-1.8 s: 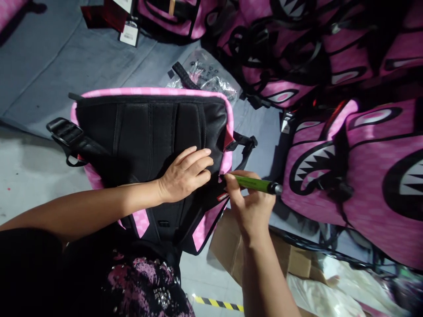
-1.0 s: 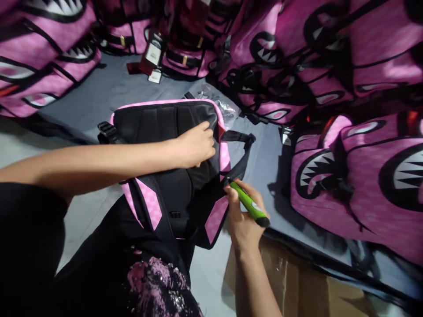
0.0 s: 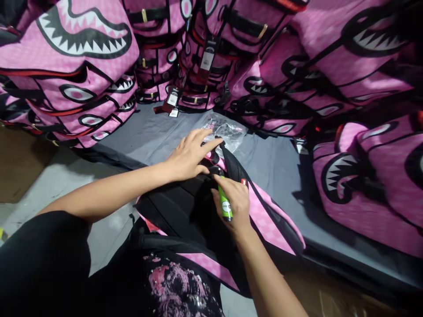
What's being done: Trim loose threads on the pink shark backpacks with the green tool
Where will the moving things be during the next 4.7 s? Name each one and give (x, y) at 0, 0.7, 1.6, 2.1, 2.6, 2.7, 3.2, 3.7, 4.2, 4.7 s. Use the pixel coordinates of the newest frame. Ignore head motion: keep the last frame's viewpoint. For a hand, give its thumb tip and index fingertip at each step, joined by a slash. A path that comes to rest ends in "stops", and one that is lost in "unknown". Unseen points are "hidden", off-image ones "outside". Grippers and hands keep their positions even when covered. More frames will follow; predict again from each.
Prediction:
green thread-trimming tool: (225, 202) (239, 211) (240, 192) (230, 189) (228, 188) (231, 188) (232, 189) (229, 188) (228, 188) (225, 188)
pink shark backpack: (215, 216) (225, 218) (213, 209) (214, 202) (213, 201) stops
left hand: (208, 165)/(221, 144) (210, 183)/(237, 151) (214, 175)/(236, 153) (213, 172)/(233, 154) (215, 172)/(231, 154) (215, 172)/(231, 154) (215, 174)/(234, 155) (217, 174)/(234, 155) (215, 172)/(232, 155) (214, 166)/(229, 155)
right hand: (216, 187)/(215, 174) (223, 201)/(224, 188) (224, 190)/(222, 183) (222, 189)/(218, 183) (220, 188)/(215, 181) (220, 189)/(216, 181) (222, 189)/(217, 182) (222, 188)/(215, 182) (220, 187)/(219, 183) (218, 185)/(217, 182)

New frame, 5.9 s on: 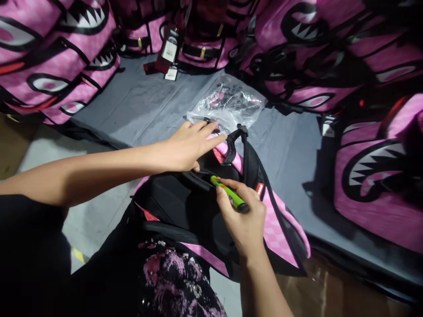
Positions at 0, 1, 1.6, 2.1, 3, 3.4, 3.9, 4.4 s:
green thread-trimming tool: (230, 195) (212, 201) (206, 189) (201, 185) stops
pink shark backpack: (218, 207) (230, 219) (230, 215) (221, 210) (219, 205) (219, 205) (217, 205) (215, 204)
left hand: (198, 165)/(226, 138) (183, 166)/(222, 135) (179, 159)/(213, 131) (180, 155)/(212, 131) stops
right hand: (217, 187)/(216, 182) (202, 196)/(202, 191) (196, 187)/(196, 177) (191, 183)/(191, 174) stops

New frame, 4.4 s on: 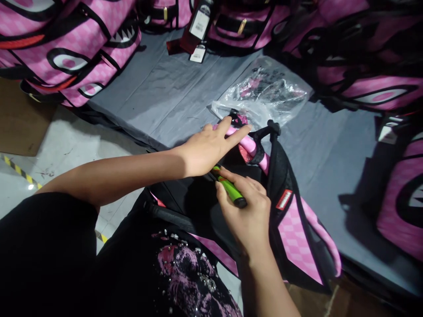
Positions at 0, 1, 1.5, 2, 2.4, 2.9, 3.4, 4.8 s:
green thread-trimming tool: (230, 188) (260, 140) (268, 126) (282, 147) (290, 150) (307, 153) (323, 170) hidden
pink shark backpack: (243, 211) (239, 215) (237, 187) (230, 184) (237, 199) (230, 214) (229, 213) (222, 209)
clear plastic bag of small parts: (261, 93) (261, 93) (270, 90) (286, 105) (293, 114) stops
left hand: (205, 150)/(248, 127) (194, 157)/(240, 137) (199, 149)/(241, 133) (197, 149)/(241, 132) (198, 153)/(241, 130) (200, 155)/(239, 129) (201, 156)/(241, 129) (193, 177)/(190, 146)

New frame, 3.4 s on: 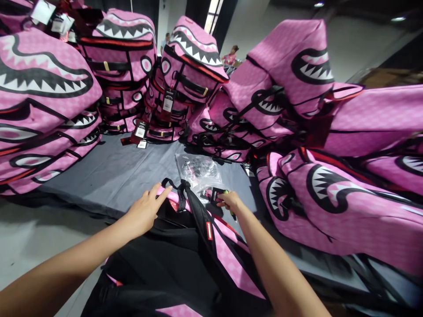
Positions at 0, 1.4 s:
left hand: (151, 212)/(170, 188) (148, 234)/(142, 206)
right hand: (214, 190)/(216, 194) (173, 227)/(168, 230)

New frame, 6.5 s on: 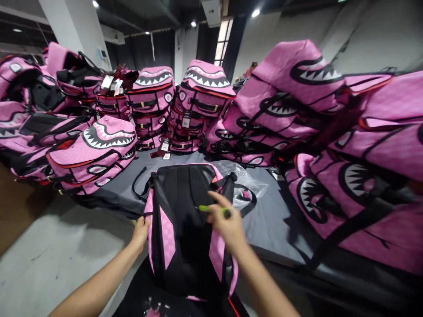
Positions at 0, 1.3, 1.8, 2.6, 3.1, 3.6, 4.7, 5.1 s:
green thread-trimming tool: (214, 210) (238, 220) (234, 214) (229, 214) (230, 210) (231, 210) (227, 211) (226, 210)
right hand: (215, 204)/(211, 194) (226, 214)/(228, 210) (222, 205)/(224, 209) (214, 206)/(217, 209) (215, 204)/(216, 209) stops

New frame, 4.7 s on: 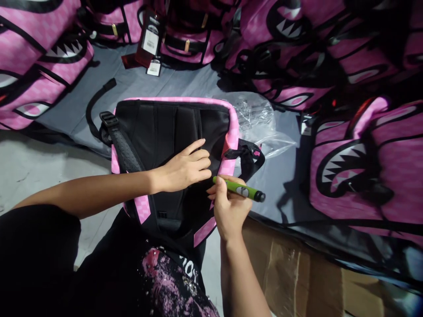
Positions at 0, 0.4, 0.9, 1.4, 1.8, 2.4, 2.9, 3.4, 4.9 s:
green thread-trimming tool: (238, 188) (238, 188) (247, 193) outside (236, 235) (238, 227) (238, 208) (231, 199) (222, 189)
pink shark backpack: (173, 167) (173, 167) (177, 172) (187, 214) (198, 244) (197, 220) (194, 211) (196, 204) (191, 195)
left hand: (206, 174)/(202, 173) (206, 173)/(201, 173) (201, 172)/(205, 162) (245, 274)/(224, 231) (213, 177)/(240, 155) (193, 184)/(258, 155) (207, 170)/(253, 145) (211, 161)/(246, 143) (215, 163)/(244, 142)
right hand: (221, 176)/(222, 177) (220, 176)/(221, 176) (224, 180)/(226, 179) (246, 265)/outside (219, 206)/(231, 195) (222, 212)/(230, 195) (223, 204)/(216, 189) (219, 196)/(212, 186) (213, 188)/(208, 176)

